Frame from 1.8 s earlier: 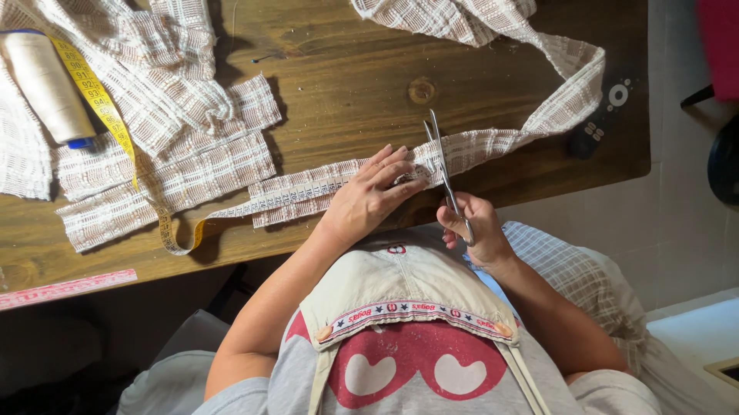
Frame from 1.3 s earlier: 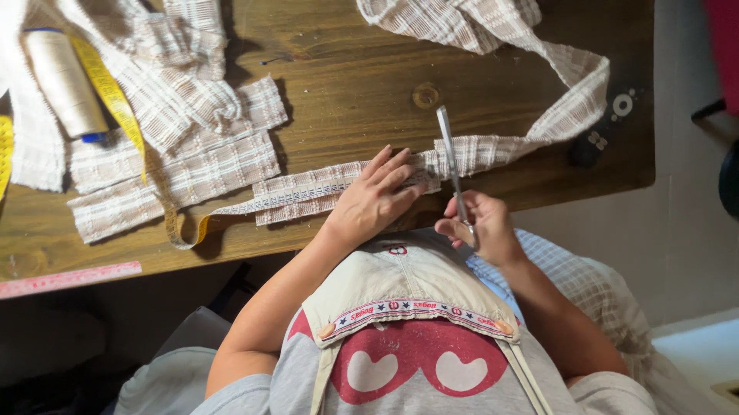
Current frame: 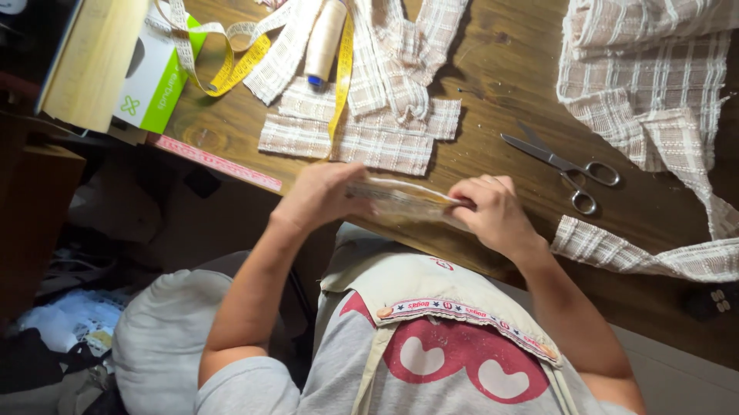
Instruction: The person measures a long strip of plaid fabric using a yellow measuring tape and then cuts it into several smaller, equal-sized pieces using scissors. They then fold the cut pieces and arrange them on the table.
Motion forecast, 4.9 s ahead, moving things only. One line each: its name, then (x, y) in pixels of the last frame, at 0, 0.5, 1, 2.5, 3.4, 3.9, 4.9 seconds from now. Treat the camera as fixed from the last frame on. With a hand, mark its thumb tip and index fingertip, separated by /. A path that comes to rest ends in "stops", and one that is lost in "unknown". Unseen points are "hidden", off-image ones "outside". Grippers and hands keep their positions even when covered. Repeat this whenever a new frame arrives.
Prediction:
yellow measuring tape: (335, 121) (287, 95) stops
plaid fabric strip: (406, 201) (368, 158) stops
small plaid fabric scrap: hidden (408, 43) (507, 39) (400, 294) (183, 155) hidden hidden
plaid fabric strip: (283, 48) (283, 48) (283, 48) (283, 48) (283, 48) (309, 22) (312, 34)
left hand: (373, 212)/(362, 181) (311, 76)/(287, 39) (292, 37)/(280, 7) (389, 300)/(393, 290) (189, 163)/(185, 170) (206, 190)/(216, 192) (305, 9)/(313, 8)
right hand: (449, 212)/(453, 203) (391, 65)/(410, 35) (521, 49)/(519, 50) (452, 329)/(453, 316) (351, 257)/(361, 248) outside/(353, 2) (303, 5)/outside

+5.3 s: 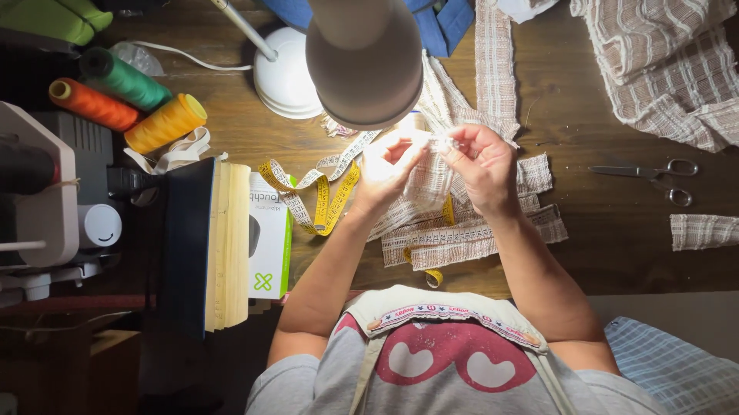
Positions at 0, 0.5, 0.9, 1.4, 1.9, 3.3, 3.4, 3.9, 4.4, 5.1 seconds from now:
yellow measuring tape: (323, 198) (323, 198) (323, 198) (323, 198) (323, 198) (291, 186) (289, 185) (281, 166) (241, 176) (295, 168)
cream thread cone: (412, 138) (412, 138) (412, 138) (412, 138) (412, 138) (412, 138) (412, 138) (362, 168) (374, 153) (374, 153)
plaid fabric strip: (425, 173) (449, 162) (462, 156) (465, 160) (464, 161) (440, 185) (439, 185) (430, 200) (410, 212) (381, 220)
left hand: (426, 146)/(427, 136) (431, 199)/(423, 179) (383, 197)/(384, 175) (381, 198)/(376, 170) (383, 195)/(379, 175) (356, 164)/(342, 134) (351, 165)/(343, 142) (216, 152)/(196, 119) (114, 146)/(124, 121) (456, 218)/(443, 202)
right hand: (440, 145)/(446, 134) (504, 115)/(513, 114) (533, 127)/(545, 126) (535, 135)/(543, 138) (534, 136)/(543, 140) (514, 177)/(528, 156) (516, 179)/(529, 158) (512, 200)/(502, 180) (487, 202)/(487, 178) (471, 169)/(473, 155)

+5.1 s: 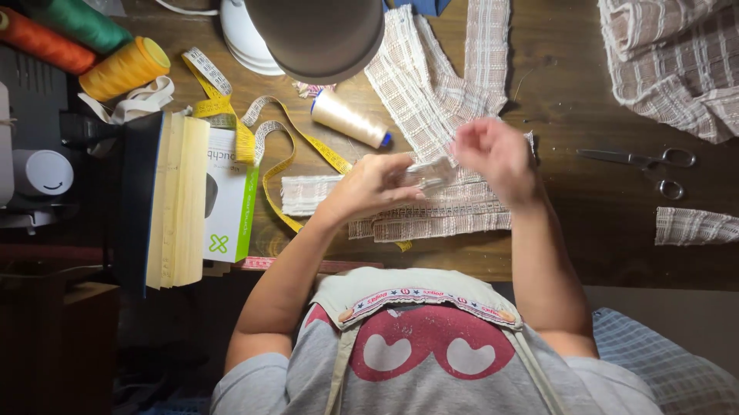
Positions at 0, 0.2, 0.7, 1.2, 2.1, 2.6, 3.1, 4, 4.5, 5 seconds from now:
plaid fabric strip: (346, 193) (338, 198) (317, 195) (317, 195) (317, 195) (317, 195) (317, 195) hidden hidden hidden
plaid fabric strip: (410, 98) (415, 103) (409, 118) (375, 162) (352, 155) (340, 118) (366, 165) (288, 168) stops
plaid fabric strip: hidden hidden (373, 82) (373, 82) (373, 82) (373, 82) (373, 82) (412, 93) (385, 133) (377, 159)
left hand: (425, 196)/(414, 178) (414, 190)/(409, 180) (428, 127)/(417, 88) (382, 128)/(390, 129) (397, 150)/(397, 136) (355, 155)/(354, 153) (360, 172)/(354, 165) (406, 155)/(399, 149) (411, 158)/(414, 141) (379, 208)/(395, 179)
right hand: (447, 145)/(451, 130) (410, 65)/(426, 56) (419, 142)/(425, 111) (408, 130)/(412, 120) (397, 148)/(395, 139) (456, 124)/(464, 120) (430, 169)/(438, 167) (471, 140)/(472, 110) (445, 198)/(431, 165) (423, 139)/(428, 127)

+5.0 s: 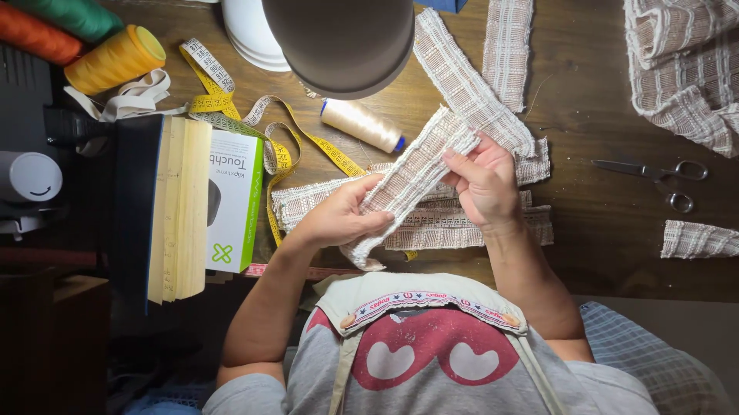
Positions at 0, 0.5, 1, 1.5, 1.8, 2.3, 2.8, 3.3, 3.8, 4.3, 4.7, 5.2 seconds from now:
plaid fabric strip: (410, 184) (382, 209) (385, 201) (386, 201) (400, 185) (416, 166) (400, 165) (390, 165) (344, 173) (355, 182) (371, 189) (339, 189)
plaid fabric strip: (473, 86) (473, 86) (473, 86) (473, 86) (473, 86) (473, 86) (473, 86) (473, 86) (473, 86) (473, 86) (473, 86) (459, 95)
left hand: (392, 218)/(410, 188) (424, 162)/(428, 121) (421, 162)/(427, 151) (418, 164)/(422, 162) (424, 198)/(420, 144) (341, 221)/(344, 210) (336, 185)/(322, 160) (339, 190)/(316, 152) (259, 209)/(276, 199) (359, 221)/(353, 167) (365, 220)/(363, 173) (398, 178)/(389, 141)
right hand: (442, 148)/(447, 136) (422, 178)/(434, 148) (427, 170)/(435, 150) (430, 171)/(440, 167) (456, 152)/(466, 152) (512, 121)/(513, 119) (515, 140)/(525, 132) (509, 140)/(518, 134) (463, 152)/(470, 142) (432, 176)/(454, 145) (390, 149)/(407, 123) (450, 102)/(458, 84)

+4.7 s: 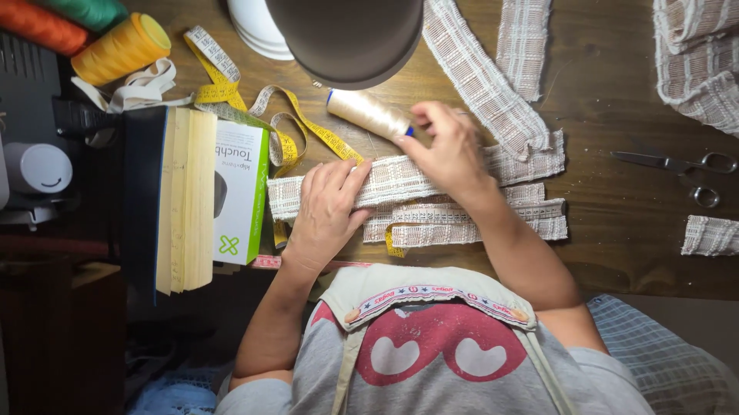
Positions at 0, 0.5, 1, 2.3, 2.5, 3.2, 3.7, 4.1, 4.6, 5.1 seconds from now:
plaid fabric strip: (375, 184) (337, 189) (337, 189) (337, 189) (337, 189) hidden hidden hidden hidden hidden
plaid fabric strip: (485, 81) (471, 84) (471, 116) (476, 229) (486, 224) (376, 185) (373, 201) (450, 176) (474, 62) (480, 62)
left hand: (372, 212)/(369, 165) (405, 171)/(396, 133) (437, 95)/(439, 91) (489, 186)/(504, 134) (423, 168)/(454, 137) (356, 217)/(352, 158) (362, 225)/(346, 189) (398, 227)/(386, 158) (425, 79)/(406, 50) (420, 69)/(434, 35)
right hand: (398, 140)/(415, 113) (461, 90)/(470, 72) (481, 145)/(492, 125) (498, 226)/(484, 234) (591, 235)/(560, 229) (442, 175)/(460, 147) (432, 203)/(447, 159) (534, 153)/(551, 108) (539, 40)/(571, 3) (567, 46)/(589, 21)

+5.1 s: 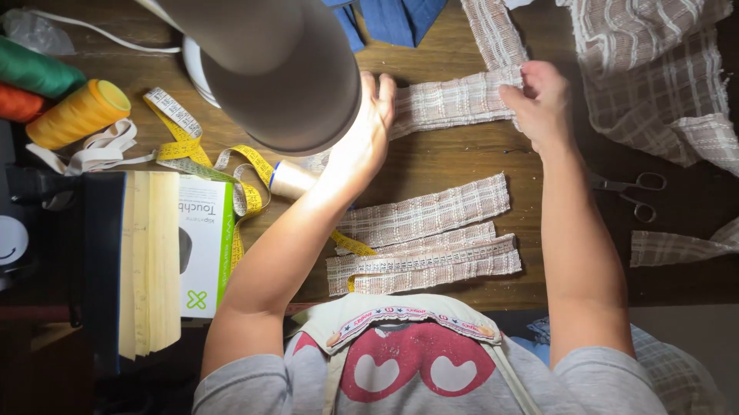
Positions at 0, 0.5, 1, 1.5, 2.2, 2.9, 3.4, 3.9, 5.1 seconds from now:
plaid fabric strip: (497, 35) (523, 50) (719, 134) (499, 216) (370, 224) (422, 219) (429, 181) (440, 162) (494, 84)
left hand: (373, 115)/(383, 84) (477, 119)/(483, 112) (552, 110)/(537, 130) (456, 205)/(456, 162) (415, 156)/(421, 141) (394, 156)/(396, 154) (335, 166)/(323, 147) (341, 174)/(345, 166) (433, 103)/(428, 61)
right hand: (503, 88)/(519, 66) (527, 105)/(543, 87) (639, 96)/(642, 67) (495, 156)/(508, 125) (424, 163)/(433, 151) (413, 202)/(423, 165) (474, 195)/(478, 171) (476, 158)/(490, 153) (519, 67)/(531, 63)

